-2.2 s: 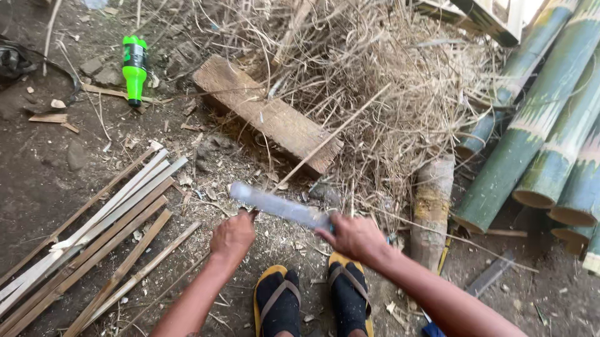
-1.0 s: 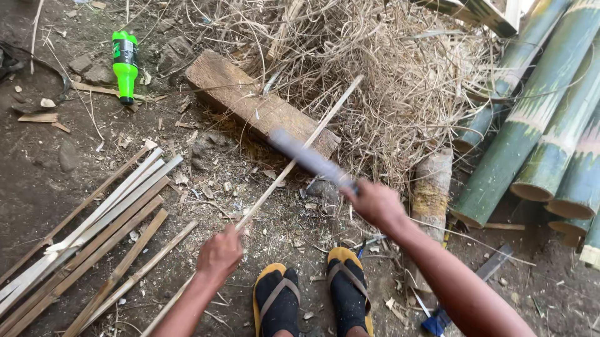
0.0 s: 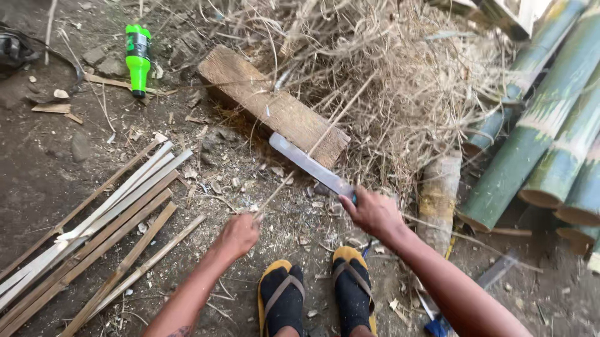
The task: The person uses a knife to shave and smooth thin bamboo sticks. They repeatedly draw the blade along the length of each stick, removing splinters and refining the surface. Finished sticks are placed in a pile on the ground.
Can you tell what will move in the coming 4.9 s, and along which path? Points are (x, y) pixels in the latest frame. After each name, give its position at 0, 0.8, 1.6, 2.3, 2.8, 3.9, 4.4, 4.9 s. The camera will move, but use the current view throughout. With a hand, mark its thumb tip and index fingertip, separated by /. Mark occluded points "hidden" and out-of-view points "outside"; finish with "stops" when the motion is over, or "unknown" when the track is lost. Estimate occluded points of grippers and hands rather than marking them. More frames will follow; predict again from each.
long knife with dark handle: (314, 168) (413, 112) (379, 168) (373, 186) (339, 227) (266, 212) (291, 200) (321, 178)
thin bamboo stick: (267, 203) (240, 233) (255, 204) (249, 127) (191, 66) (120, 207) (100, 194) (118, 85)
left hand: (256, 221)/(254, 230) (207, 275)/(208, 276) (231, 251)/(224, 243) (198, 218)/(199, 229) (236, 69)/(256, 109) (176, 167)/(196, 201) (156, 159)/(179, 194) (219, 82)/(247, 131)
right hand: (335, 201)/(350, 207) (412, 154)/(416, 174) (409, 196)/(427, 205) (347, 243)/(356, 247) (333, 265)/(338, 270) (297, 271)/(301, 266) (292, 251)/(301, 247) (322, 233)/(332, 236)

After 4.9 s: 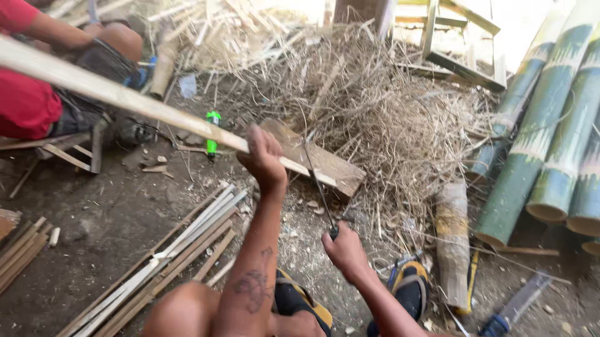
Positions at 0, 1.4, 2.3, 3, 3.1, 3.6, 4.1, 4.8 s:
long knife with dark handle: (322, 194) (320, 202) (332, 210) (358, 228) (329, 192) (327, 209) (316, 194) (345, 202)
thin bamboo stick: (211, 131) (194, 152) (202, 152) (235, 134) (239, 131) (229, 145) (227, 139) (215, 139)
left hand: (250, 127)/(264, 149) (234, 139)/(244, 162) (231, 141)/(239, 162) (271, 145)/(291, 152) (273, 152)/(292, 156) (253, 152)/(274, 159) (279, 138)/(281, 164) (255, 128)/(265, 150)
right hand: (325, 234)/(334, 238) (328, 236)/(331, 236) (331, 234)/(333, 238) (351, 246)/(356, 257) (336, 245)/(343, 252) (330, 243)/(333, 247) (332, 251)/(338, 253) (353, 240)/(358, 241)

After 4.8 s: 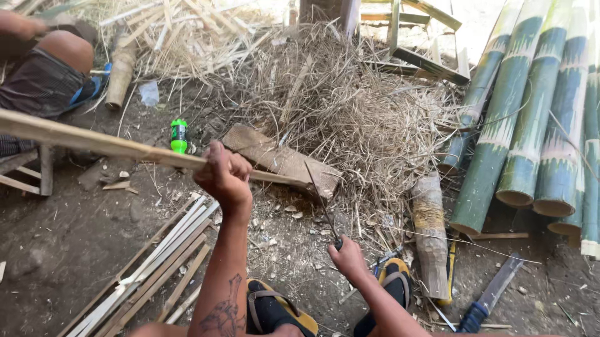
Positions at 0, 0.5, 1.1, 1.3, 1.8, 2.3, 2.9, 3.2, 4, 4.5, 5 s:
long knife with dark handle: (324, 209) (299, 191) (303, 200) (330, 208) (301, 191) (329, 204) (308, 187) (259, 186) (238, 246) (238, 248) (232, 261)
thin bamboo stick: (173, 159) (181, 118) (166, 130) (175, 123) (188, 139) (179, 138) (137, 203) (12, 286) outside outside outside
left hand: (217, 145)/(230, 166) (257, 153)/(268, 164) (225, 143)/(240, 159) (221, 143)/(237, 159) (243, 146)/(254, 161) (218, 139)/(233, 156) (264, 176)/(263, 171) (174, 187)/(187, 185) (176, 295)/(181, 295) outside outside
right hand: (335, 247)/(340, 247) (314, 254)/(316, 258) (320, 243)/(323, 241) (333, 240)/(335, 241) (309, 243)/(311, 247) (332, 233)/(336, 237) (317, 228)/(324, 233) (276, 234)/(287, 232) (260, 276)/(273, 275) (263, 278)/(277, 277) (259, 291)/(272, 289)

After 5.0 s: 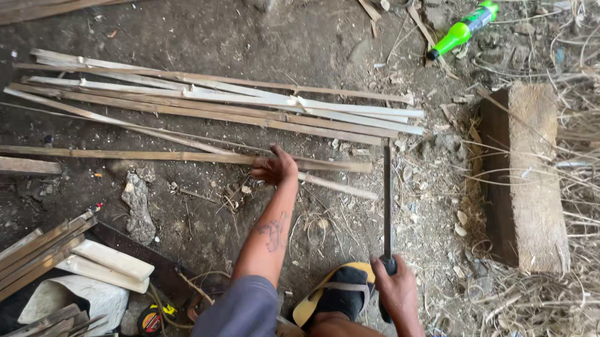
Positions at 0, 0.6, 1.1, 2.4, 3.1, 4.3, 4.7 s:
long knife with dark handle: (387, 215) (444, 227) (503, 325) (507, 333) (514, 288) (542, 291) (504, 281)
thin bamboo stick: (192, 137) (418, 186) stops
pale bamboo stick with nodes: (211, 115) (285, 130) (531, 225) (556, 280) (550, 265) (551, 261) (546, 265)
left hand: (279, 150)/(265, 159) (360, 163)/(362, 161) (411, 213)/(422, 175) (355, 231)/(349, 227) (421, 235)/(419, 228) (375, 213)/(365, 215) (361, 208)/(352, 209)
right hand: (374, 264)/(380, 275) (405, 266)/(407, 275) (462, 327)/(451, 332) (462, 332)/outside outside outside (524, 334)/outside

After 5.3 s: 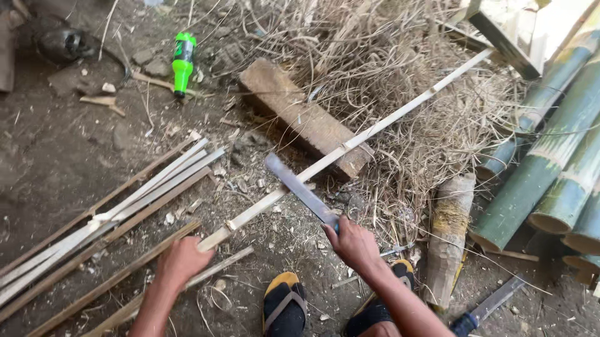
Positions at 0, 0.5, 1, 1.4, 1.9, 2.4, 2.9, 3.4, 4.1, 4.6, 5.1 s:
long knife with dark handle: (304, 195) (269, 233) (283, 219) (273, 229) (280, 226) (332, 176) (351, 163) (348, 166) (360, 174) (304, 210) (320, 189)
pale bamboo stick with nodes: (309, 172) (293, 198) (295, 191) (300, 185) (305, 177) (303, 179) (303, 177) (301, 171) (322, 180) (301, 183) (290, 187)
left hand: (213, 252)/(206, 256) (216, 255)/(212, 260) (215, 248)/(213, 256) (209, 249)/(207, 252) (212, 258)/(208, 262) (202, 264)/(197, 265) (191, 271)/(181, 265) (251, 223)/(244, 220) (283, 220)/(271, 225) (251, 228)/(246, 231) (245, 229)/(240, 232)
right hand: (324, 231)/(339, 234) (301, 253)/(321, 249) (307, 246)/(324, 247) (322, 233)/(334, 237) (322, 235)/(338, 237) (343, 218)/(354, 230) (363, 195)/(378, 202) (375, 209)/(388, 198) (367, 217)/(381, 217) (343, 234)/(355, 228) (339, 236)/(351, 230)

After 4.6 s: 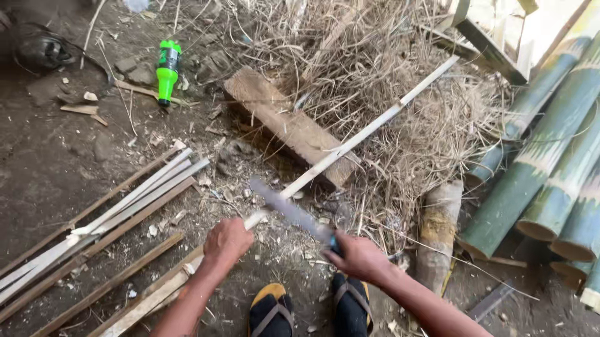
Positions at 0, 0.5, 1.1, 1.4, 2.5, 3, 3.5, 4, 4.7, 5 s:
long knife with dark handle: (297, 215) (314, 193) (308, 198) (342, 173) (339, 170) (298, 200) (328, 179) stops
pale bamboo stick with nodes: (295, 186) (284, 191) (287, 188) (290, 189) (280, 190) (287, 185) (264, 210) stops
left hand: (243, 233)/(238, 236) (237, 234)/(232, 237) (228, 239)/(222, 242) (247, 232)/(240, 234) (217, 243)/(214, 241) (253, 225)/(245, 230) (230, 249)/(222, 242) (232, 247)/(225, 245) stops
right hand: (337, 240)/(349, 233) (332, 242)/(345, 236) (345, 238)/(350, 220) (351, 221)/(361, 221) (352, 219)/(363, 216) (328, 236)/(339, 228) (341, 222)/(354, 212) (342, 223)/(356, 223) stops

